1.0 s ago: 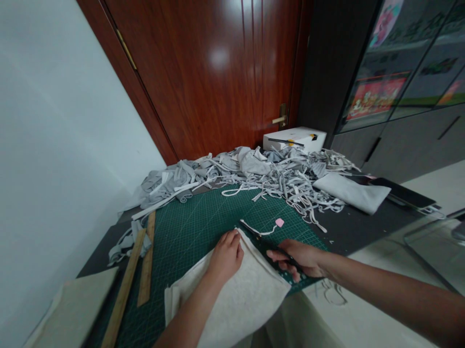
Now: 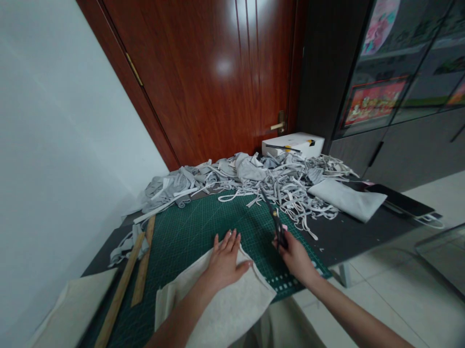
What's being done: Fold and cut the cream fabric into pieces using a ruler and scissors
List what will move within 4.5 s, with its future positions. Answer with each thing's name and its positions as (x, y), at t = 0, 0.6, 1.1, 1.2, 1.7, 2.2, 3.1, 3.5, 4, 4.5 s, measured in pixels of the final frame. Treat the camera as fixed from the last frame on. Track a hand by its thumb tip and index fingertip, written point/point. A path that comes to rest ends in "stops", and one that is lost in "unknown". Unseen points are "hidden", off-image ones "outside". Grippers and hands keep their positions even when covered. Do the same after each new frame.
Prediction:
black scissors: (289, 227) (281, 215) (247, 220) (246, 221) (246, 223) (245, 224) (242, 225) (240, 229) (240, 228) (229, 231)
folded cream fabric: (218, 302) (226, 264) (232, 258) (234, 257) (234, 259) (234, 257) (232, 258) (231, 261) (230, 261) (234, 256)
left hand: (249, 263)/(241, 237) (262, 228)/(248, 210) unknown

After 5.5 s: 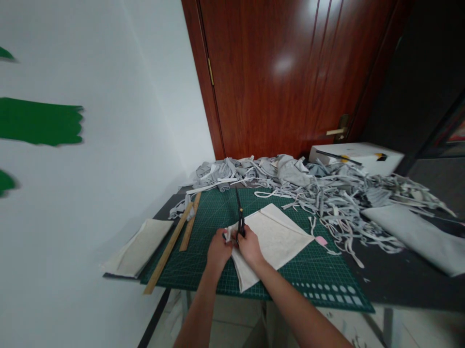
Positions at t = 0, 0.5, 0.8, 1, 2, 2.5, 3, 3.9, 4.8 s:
black scissors: (240, 215) (239, 215) (238, 216) (237, 217) (226, 223) (228, 222) (240, 215) (234, 218) (233, 221)
left hand: (226, 242)/(226, 232) (231, 260)/(227, 246) (226, 261)/(225, 256) unknown
right hand: (239, 234)/(235, 232) (237, 234)/(235, 234) (236, 234)/(234, 234) (236, 235)/(234, 235) (234, 245)/(231, 240) (234, 243)/(231, 239) (239, 233)/(235, 234) (238, 239)/(234, 237) (239, 242)/(236, 239)

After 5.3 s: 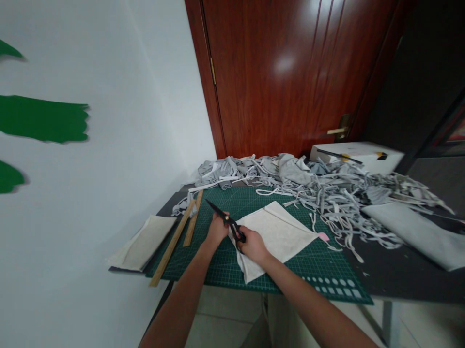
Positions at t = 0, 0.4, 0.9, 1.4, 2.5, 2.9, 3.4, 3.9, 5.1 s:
black scissors: (230, 221) (229, 221) (230, 221) (230, 221) (233, 218) (246, 206) (256, 203) stops
left hand: (226, 224)/(229, 216) (230, 231)/(229, 227) (236, 229)/(235, 233) (233, 225)/(231, 226) (238, 241)/(243, 242) (243, 232)/(247, 232) (247, 227)/(251, 225) (244, 237)/(251, 236) (252, 238)/(249, 224)
right hand: (241, 243)/(236, 238) (240, 243)/(235, 238) (240, 242)/(236, 238) (239, 242)/(235, 237) (243, 237)/(239, 233) (248, 227)/(247, 225) (251, 221)/(250, 219) stops

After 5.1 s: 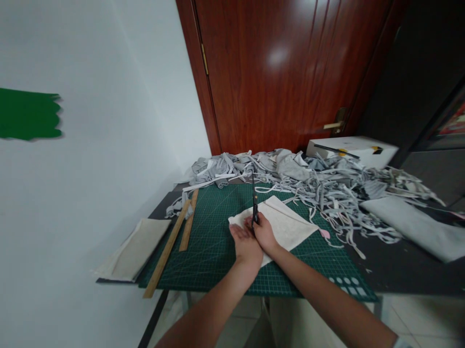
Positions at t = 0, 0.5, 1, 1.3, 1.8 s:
left hand: (253, 239)/(249, 224) (247, 249)/(253, 243) (245, 256)/(248, 236) (247, 256)/(250, 238) (246, 259)/(253, 252)

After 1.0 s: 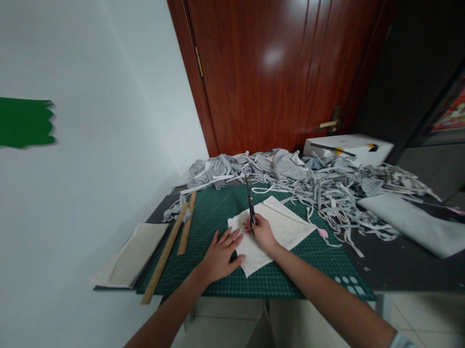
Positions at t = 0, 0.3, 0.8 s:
left hand: (243, 258)/(245, 237) (244, 258)/(247, 240) (244, 262)/(251, 254)

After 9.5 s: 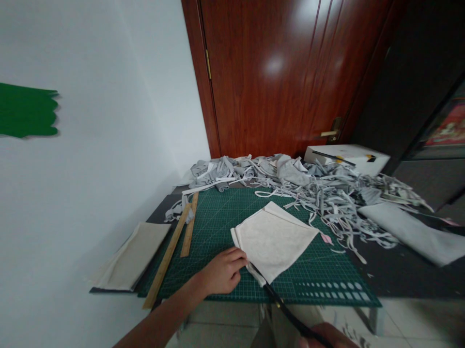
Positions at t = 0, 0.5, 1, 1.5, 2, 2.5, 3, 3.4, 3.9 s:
black scissors: hidden (277, 238) (245, 216) (242, 218) (242, 219) (240, 220) (237, 222) stops
left hand: (236, 274)/(253, 267) (238, 275)/(252, 269) (241, 249)/(243, 247) (237, 242)/(236, 242) (233, 240)/(232, 229) (235, 237)/(233, 229) (229, 236)/(233, 224) (234, 235)/(231, 226) (235, 233)/(232, 228)

